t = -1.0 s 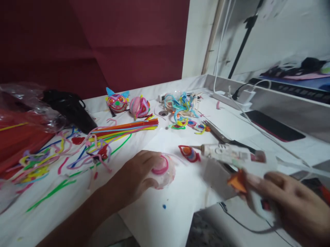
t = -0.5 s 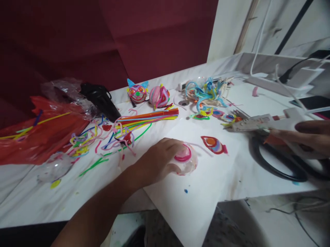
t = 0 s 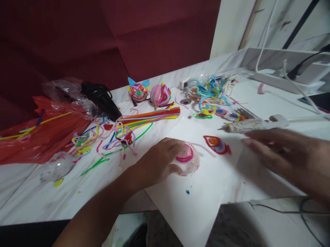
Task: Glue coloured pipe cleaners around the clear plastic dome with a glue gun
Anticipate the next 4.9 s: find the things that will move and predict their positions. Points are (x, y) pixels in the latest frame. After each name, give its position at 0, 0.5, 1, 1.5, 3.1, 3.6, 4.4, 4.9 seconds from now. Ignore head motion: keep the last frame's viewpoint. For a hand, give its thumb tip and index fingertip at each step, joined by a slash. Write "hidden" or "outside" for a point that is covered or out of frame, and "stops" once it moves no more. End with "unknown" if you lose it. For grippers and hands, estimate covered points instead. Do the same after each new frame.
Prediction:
left hand: (181, 167)/(188, 152) (182, 168)/(189, 152) (182, 166)/(189, 152) (182, 166)/(189, 152) (196, 176)/(190, 154) (187, 169)/(190, 155) stops

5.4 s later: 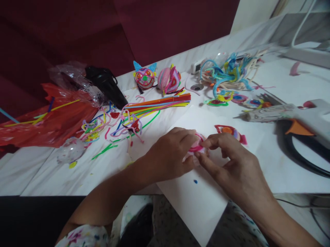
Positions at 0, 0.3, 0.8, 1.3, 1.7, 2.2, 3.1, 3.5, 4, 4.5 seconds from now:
right hand: (202, 150)/(203, 149) (202, 150)/(203, 147) (201, 150)/(201, 142) (202, 151)/(201, 143) (201, 150)/(200, 141) (200, 151)/(199, 142) (203, 164)/(202, 143) (214, 163)/(218, 140) (203, 160)/(198, 149) (197, 153)/(194, 151)

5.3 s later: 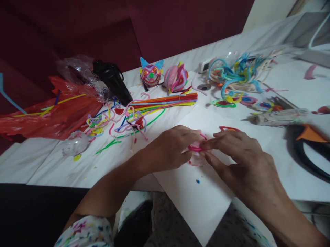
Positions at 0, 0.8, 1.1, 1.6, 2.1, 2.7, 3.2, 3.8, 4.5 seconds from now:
clear plastic dome with pink rings: (197, 148) (196, 148) (196, 149) (197, 149) (192, 141) (194, 144) (193, 147) stops
white paper sheet: (197, 185) (197, 185) (197, 185) (197, 185) (197, 185) (197, 185) (205, 186) (180, 175) (180, 175)
left hand: (192, 148)/(204, 143) (193, 152)/(206, 141) (190, 154)/(207, 141) (192, 155)/(206, 137) (189, 155)/(198, 128) (192, 161)/(196, 130) (199, 163)/(196, 133) (197, 154)/(200, 128) (197, 153)/(200, 130)
right hand: (206, 150)/(202, 147) (204, 150)/(203, 147) (204, 153)/(203, 146) (206, 152)/(206, 143) (205, 144)/(203, 134) (208, 140)/(200, 133) (211, 144)/(206, 143) (212, 147)/(207, 144) (211, 145)/(206, 147)

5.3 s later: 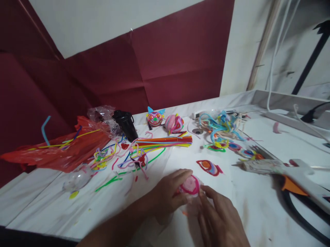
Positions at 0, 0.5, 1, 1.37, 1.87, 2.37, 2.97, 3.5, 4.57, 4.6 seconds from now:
clear plastic dome with pink rings: (190, 190) (190, 190) (189, 188) (189, 189) (191, 189) (190, 189) (186, 184) stops
light blue pipe cleaner: hidden hidden hidden hidden hidden hidden hidden (238, 111) (225, 121) (225, 119)
tangled bunch of blue and cream pipe cleaners: (222, 124) (222, 124) (222, 124) (222, 124) (222, 124) (222, 124) (212, 122) (227, 120) (225, 125) (225, 125)
left hand: (194, 200)/(194, 172) (194, 201)/(194, 172) (190, 197)/(191, 171) (190, 195)/(190, 169) (196, 201)/(190, 168) (188, 203)/(188, 168) (185, 197)/(183, 163) (182, 176)/(178, 156) (217, 110)/(219, 110) (215, 108)/(217, 108)

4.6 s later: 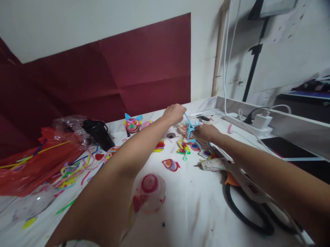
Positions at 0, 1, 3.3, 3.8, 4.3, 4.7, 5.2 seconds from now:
light blue pipe cleaner: (189, 126) (204, 163) outside outside outside (186, 225) (188, 212)
tangled bunch of blue and cream pipe cleaners: (192, 130) hidden (193, 139) stops
left hand: (180, 116)/(182, 116) (155, 144)/(155, 153) outside outside (115, 228)/(124, 211) (151, 213)/(156, 171) (141, 219)/(134, 203)

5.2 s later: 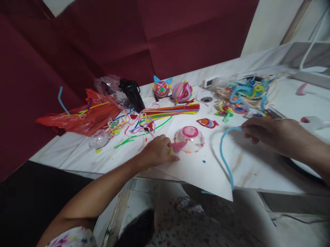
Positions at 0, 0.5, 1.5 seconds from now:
light blue pipe cleaner: (224, 159) (221, 156) (224, 147)
left hand: (179, 157)/(171, 147) (173, 147)/(172, 147) (181, 141)/(182, 122)
right hand: (248, 130)/(245, 132) (238, 126)/(237, 129) (219, 112)/(223, 109)

